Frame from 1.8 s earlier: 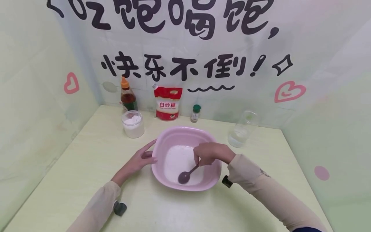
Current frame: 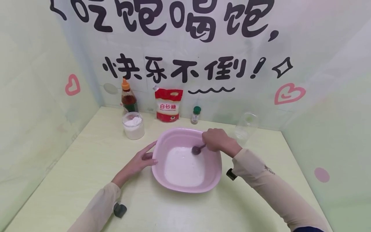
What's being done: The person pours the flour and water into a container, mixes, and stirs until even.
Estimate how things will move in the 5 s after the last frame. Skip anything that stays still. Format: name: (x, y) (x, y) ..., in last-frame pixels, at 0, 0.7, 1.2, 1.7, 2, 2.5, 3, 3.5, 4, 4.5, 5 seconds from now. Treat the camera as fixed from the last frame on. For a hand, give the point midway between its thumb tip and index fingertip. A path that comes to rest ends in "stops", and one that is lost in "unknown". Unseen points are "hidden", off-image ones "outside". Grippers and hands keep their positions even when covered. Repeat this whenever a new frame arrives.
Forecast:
dark brown spoon: (198, 149) (175, 171) (205, 161) (182, 149) (182, 174) (203, 156) (181, 162) (205, 167) (196, 146) (175, 157) (204, 168)
right hand: (212, 144) (186, 166) (215, 151) (194, 148) (194, 167) (214, 148) (192, 158) (214, 158) (207, 141) (186, 155) (213, 158)

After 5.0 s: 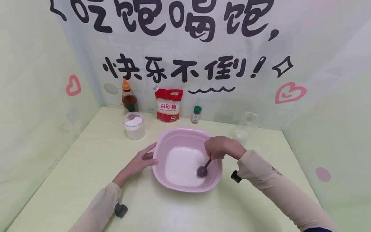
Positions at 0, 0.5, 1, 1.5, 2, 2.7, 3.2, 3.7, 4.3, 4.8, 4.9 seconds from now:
dark brown spoon: (205, 168) (188, 144) (175, 170) (205, 158) (179, 152) (205, 157) (195, 154) (178, 163) (205, 166) (187, 144) (181, 146)
right hand: (214, 158) (200, 141) (188, 164) (217, 149) (192, 150) (215, 148) (203, 144) (187, 156) (212, 153) (200, 141) (195, 144)

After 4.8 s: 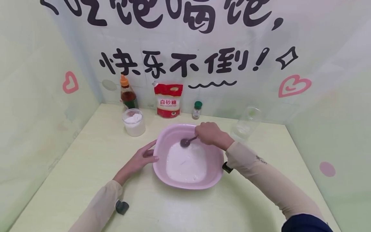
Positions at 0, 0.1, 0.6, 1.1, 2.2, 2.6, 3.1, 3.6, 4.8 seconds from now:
dark brown spoon: (188, 141) (182, 143) (191, 171) (197, 141) (207, 154) (190, 141) (180, 170) (208, 158) (191, 172)
right hand: (201, 138) (195, 141) (201, 161) (210, 136) (215, 141) (203, 136) (193, 163) (218, 146) (204, 164)

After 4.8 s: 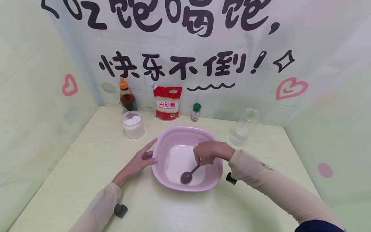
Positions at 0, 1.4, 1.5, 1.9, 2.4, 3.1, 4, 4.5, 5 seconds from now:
dark brown spoon: (190, 174) (189, 175) (199, 174) (199, 146) (176, 151) (204, 172) (175, 167) (206, 164) (181, 145)
right hand: (203, 166) (201, 166) (209, 162) (208, 141) (187, 150) (212, 158) (186, 160) (214, 151) (194, 143)

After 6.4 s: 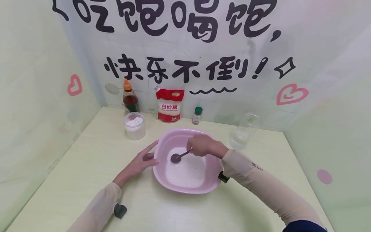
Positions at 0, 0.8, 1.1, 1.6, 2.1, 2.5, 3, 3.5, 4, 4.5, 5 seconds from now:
dark brown spoon: (180, 157) (201, 151) (180, 151) (206, 165) (181, 147) (178, 172) (207, 158) (178, 153) (203, 174) (194, 146) (188, 177)
right hand: (191, 154) (211, 144) (193, 150) (213, 154) (193, 148) (190, 167) (216, 152) (188, 153) (211, 165) (206, 143) (199, 170)

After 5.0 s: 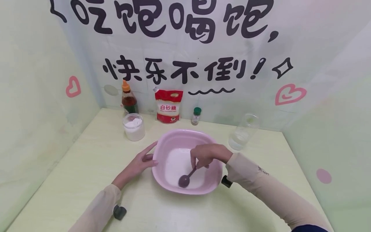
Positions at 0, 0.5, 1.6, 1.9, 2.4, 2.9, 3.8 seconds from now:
dark brown spoon: (187, 177) (202, 150) (206, 166) (197, 148) (177, 163) (188, 163) (196, 157)
right hand: (198, 170) (210, 143) (214, 154) (207, 141) (188, 161) (200, 165) (206, 157)

